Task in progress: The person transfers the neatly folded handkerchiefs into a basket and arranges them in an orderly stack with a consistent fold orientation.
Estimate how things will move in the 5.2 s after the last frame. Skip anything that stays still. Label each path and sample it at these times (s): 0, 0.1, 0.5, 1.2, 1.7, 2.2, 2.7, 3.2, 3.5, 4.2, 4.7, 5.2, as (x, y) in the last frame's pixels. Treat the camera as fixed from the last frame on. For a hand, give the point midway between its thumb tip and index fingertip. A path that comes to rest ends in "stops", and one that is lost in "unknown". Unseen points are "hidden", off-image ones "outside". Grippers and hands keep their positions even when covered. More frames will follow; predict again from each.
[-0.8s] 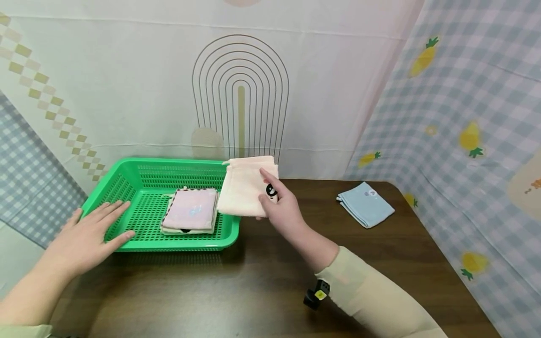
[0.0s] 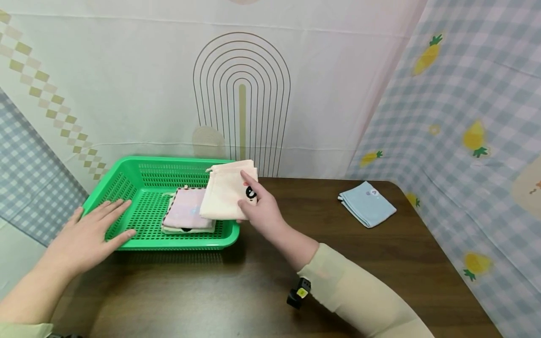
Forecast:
cream folded handkerchief with panda patch: (229, 191) (227, 191) (220, 191) (207, 193) (198, 194) (192, 196) (187, 198) (185, 195) (182, 195) (181, 199) (184, 202) (186, 203)
right hand: (242, 186) (240, 186) (233, 186) (219, 187) (209, 187) (202, 188) (196, 190) (193, 188) (191, 187) (194, 191) (201, 195) (204, 191)

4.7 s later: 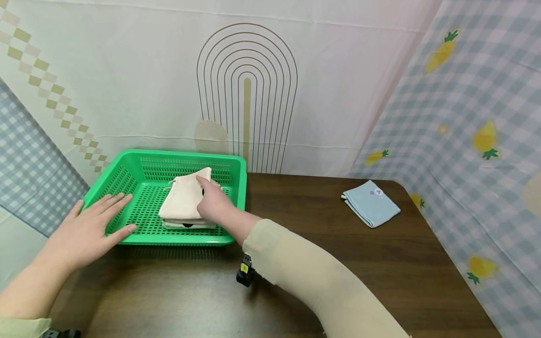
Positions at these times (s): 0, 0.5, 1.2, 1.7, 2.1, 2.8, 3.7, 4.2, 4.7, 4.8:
right hand: (203, 190) (206, 187) (201, 183) (196, 182) (195, 184) (213, 186) unknown

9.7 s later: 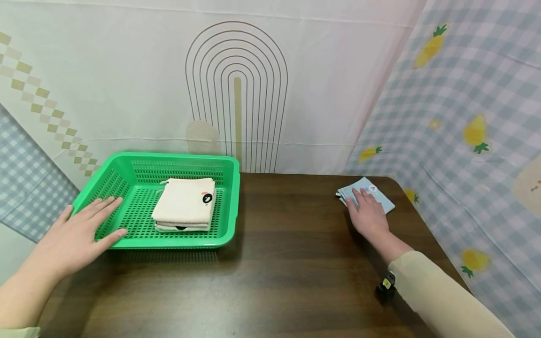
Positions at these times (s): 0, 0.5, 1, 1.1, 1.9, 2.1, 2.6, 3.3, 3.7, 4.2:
right hand: (352, 193) (357, 191) (363, 191) (365, 190) (368, 187) (369, 188) (369, 189) (372, 191) (372, 191) (371, 196)

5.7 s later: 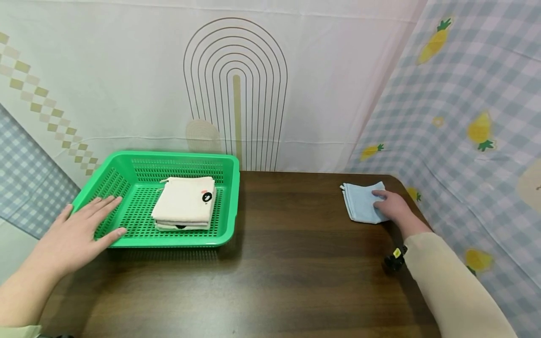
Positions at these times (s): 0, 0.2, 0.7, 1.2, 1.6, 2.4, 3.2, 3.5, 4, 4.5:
light blue folded handkerchief: (366, 203) (366, 202) (367, 202) (367, 202) (367, 202) (356, 200) (344, 201) (340, 202) (334, 201) (328, 200)
right hand: (376, 198) (377, 197) (378, 196) (380, 197) (380, 197) (371, 196) (358, 196) (355, 197) (349, 196) (343, 195)

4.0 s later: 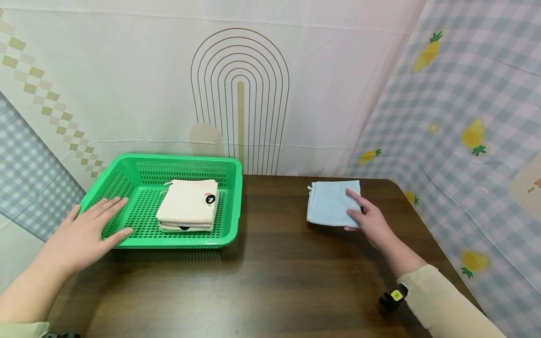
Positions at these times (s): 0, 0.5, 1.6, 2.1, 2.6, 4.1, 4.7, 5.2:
light blue folded handkerchief: (334, 204) (328, 202) (310, 194) (300, 191) (289, 188) (251, 183) (235, 183) (222, 182)
right hand: (349, 199) (343, 198) (326, 190) (316, 187) (305, 184) (267, 179) (252, 179) (238, 177)

